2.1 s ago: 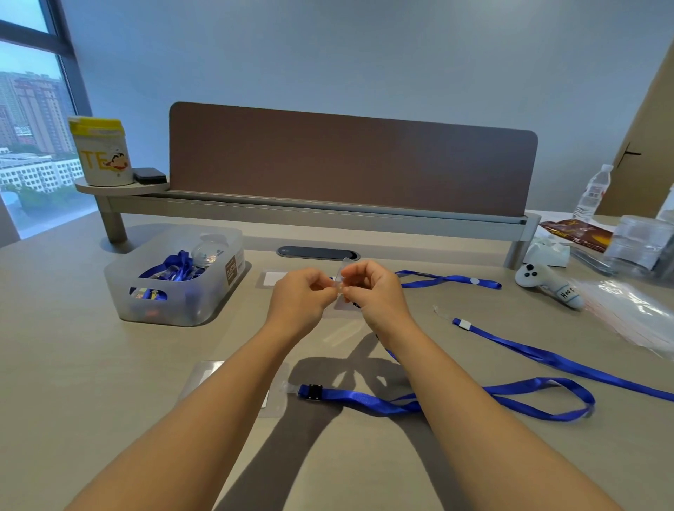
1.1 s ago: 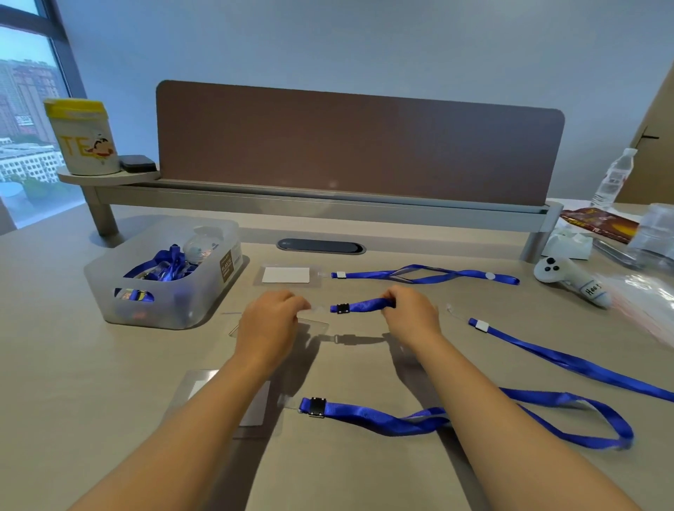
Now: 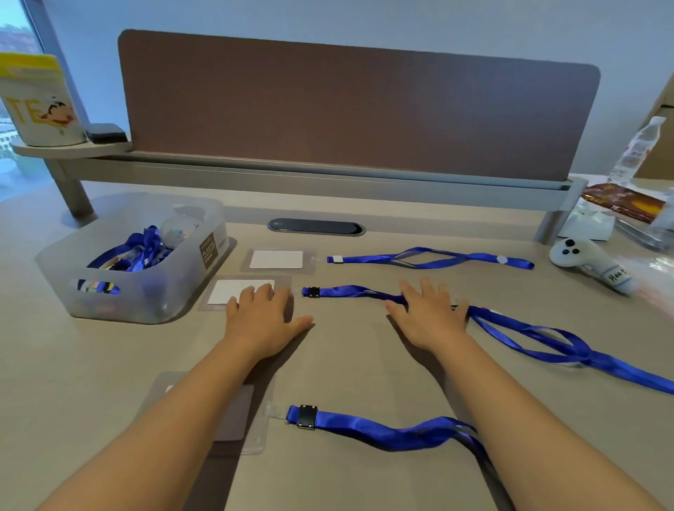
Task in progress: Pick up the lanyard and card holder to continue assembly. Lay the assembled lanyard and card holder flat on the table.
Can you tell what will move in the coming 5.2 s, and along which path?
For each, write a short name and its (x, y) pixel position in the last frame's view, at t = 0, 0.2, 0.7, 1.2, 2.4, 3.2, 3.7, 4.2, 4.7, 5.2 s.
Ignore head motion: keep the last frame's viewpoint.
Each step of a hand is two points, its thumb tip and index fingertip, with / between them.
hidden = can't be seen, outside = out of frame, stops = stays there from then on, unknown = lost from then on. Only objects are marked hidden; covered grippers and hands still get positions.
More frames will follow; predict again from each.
blue lanyard with black buckle: (442, 429) (442, 429) (442, 429) (502, 474) (398, 463) (396, 458) (381, 448) (387, 455) (395, 439) (382, 406)
clear card holder: (226, 413) (226, 413) (226, 413) (213, 397) (284, 350) (288, 355) (290, 352) (284, 341) (277, 340) (272, 348)
left hand: (312, 313)/(289, 289) (321, 324)/(300, 296) (312, 343)/(296, 302) (274, 455)/(265, 374) (280, 349)/(291, 323) (299, 335)/(297, 323) (289, 332)/(296, 332) (283, 339)/(277, 306) (282, 335)/(276, 337) (289, 344)/(287, 333)
right hand: (386, 301)/(399, 281) (392, 315)/(403, 293) (369, 318)/(377, 298) (289, 432)/(296, 417) (314, 359)/(299, 359) (305, 337)/(297, 335) (299, 335)/(295, 337) (311, 318)/(296, 324) (310, 338)/(310, 344) (341, 326)/(333, 296)

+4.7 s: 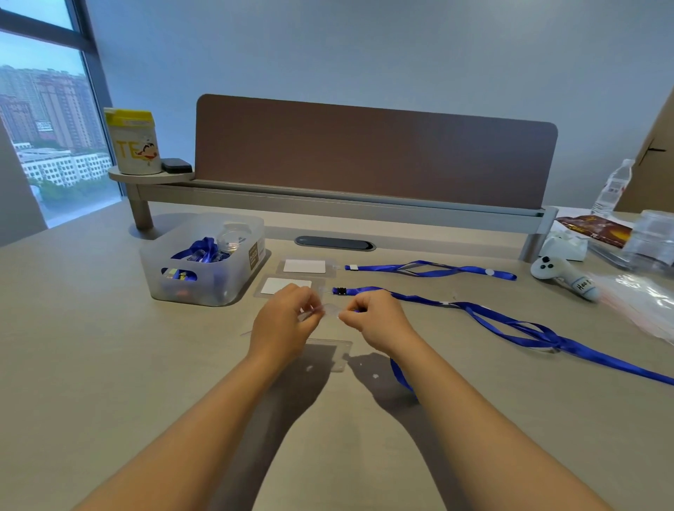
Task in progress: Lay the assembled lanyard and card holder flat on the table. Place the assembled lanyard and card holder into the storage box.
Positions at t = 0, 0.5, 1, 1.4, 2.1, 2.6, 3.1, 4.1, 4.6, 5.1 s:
blue lanyard with black buckle: (400, 377) (391, 364) (406, 382) (404, 383) (362, 350) (318, 315) (336, 333) (224, 184) (221, 264) (239, 233)
clear card holder: (314, 314) (307, 324) (281, 338) (293, 348) (269, 289) (237, 285) (264, 285) (149, 187) (142, 215) (292, 247)
left hand: (322, 303)/(317, 305) (324, 314)/(321, 309) (330, 357)/(317, 340) (314, 366)/(293, 331) (264, 290)/(258, 290) (226, 294)/(228, 293) (258, 289)/(258, 284) (124, 182)/(132, 183) (120, 201)/(125, 202) (278, 240)/(278, 246)
right hand: (340, 308)/(339, 315) (361, 304)/(354, 285) (359, 370)/(381, 342) (365, 344)/(368, 348) (322, 271)/(318, 274) (302, 291)/(310, 306) (326, 331)/(333, 311) (206, 164)/(202, 157) (193, 240)/(192, 228) (354, 260)/(355, 253)

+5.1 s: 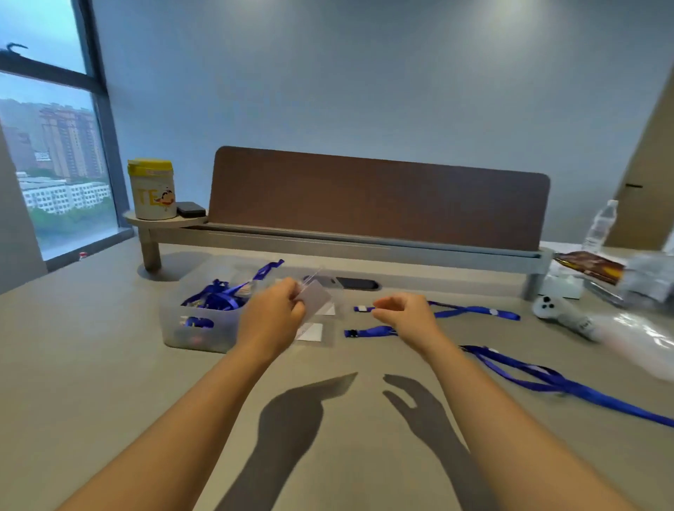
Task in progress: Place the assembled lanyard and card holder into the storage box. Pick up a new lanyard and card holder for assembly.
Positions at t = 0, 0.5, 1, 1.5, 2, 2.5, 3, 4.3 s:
clear card holder: (312, 297) (487, 334) (525, 349) (533, 360) (540, 364) (539, 365) (494, 385) (417, 384)
blue lanyard with white clip: (595, 396) (595, 396) outside outside outside outside outside (531, 490)
left hand: (300, 292)/(300, 297) (480, 334)/(478, 321) (518, 347)/(513, 340) (522, 356)/(520, 353) (530, 360)/(526, 354) (538, 355)/(532, 338) (487, 358)/(493, 346) (428, 341)/(433, 336)
right hand: (373, 310)/(371, 302) (575, 379)/(567, 361) (632, 416)/(626, 417) (606, 417)/(611, 432) (600, 411)/(610, 413) (620, 407)/(611, 409) (539, 375)/(560, 400) (466, 349)/(455, 347)

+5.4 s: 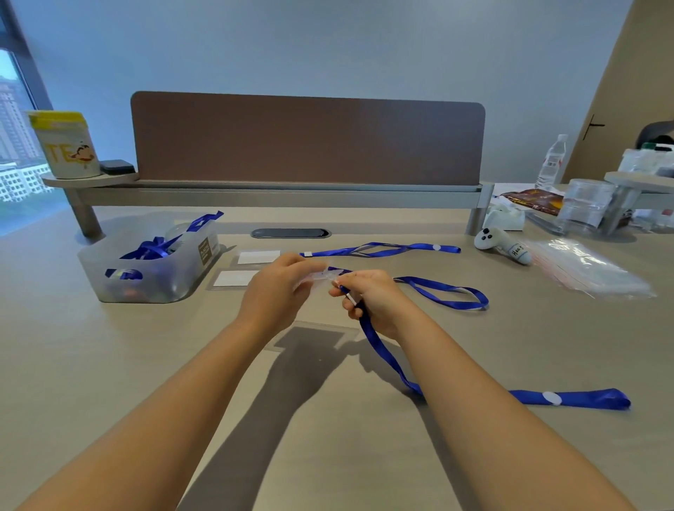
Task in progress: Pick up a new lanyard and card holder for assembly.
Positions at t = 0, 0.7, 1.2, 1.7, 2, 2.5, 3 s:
clear card holder: (316, 277) (297, 302) (302, 298) (303, 286) (301, 297) (235, 312) (218, 317)
blue lanyard with white clip: (415, 388) (387, 371) (383, 365) (378, 366) (391, 380) (437, 353) (424, 324)
left hand: (310, 274)/(323, 252) (315, 305)/(315, 279) (308, 287)/(310, 286) (309, 284)/(310, 284) (300, 303)/(307, 280) (292, 328)/(266, 328) (293, 327)/(256, 310)
right hand: (335, 280)/(328, 286) (319, 289)/(314, 295) (313, 294)/(307, 298) (311, 290)/(301, 296) (314, 291)/(305, 296) (335, 310)/(344, 291) (335, 323)/(347, 299)

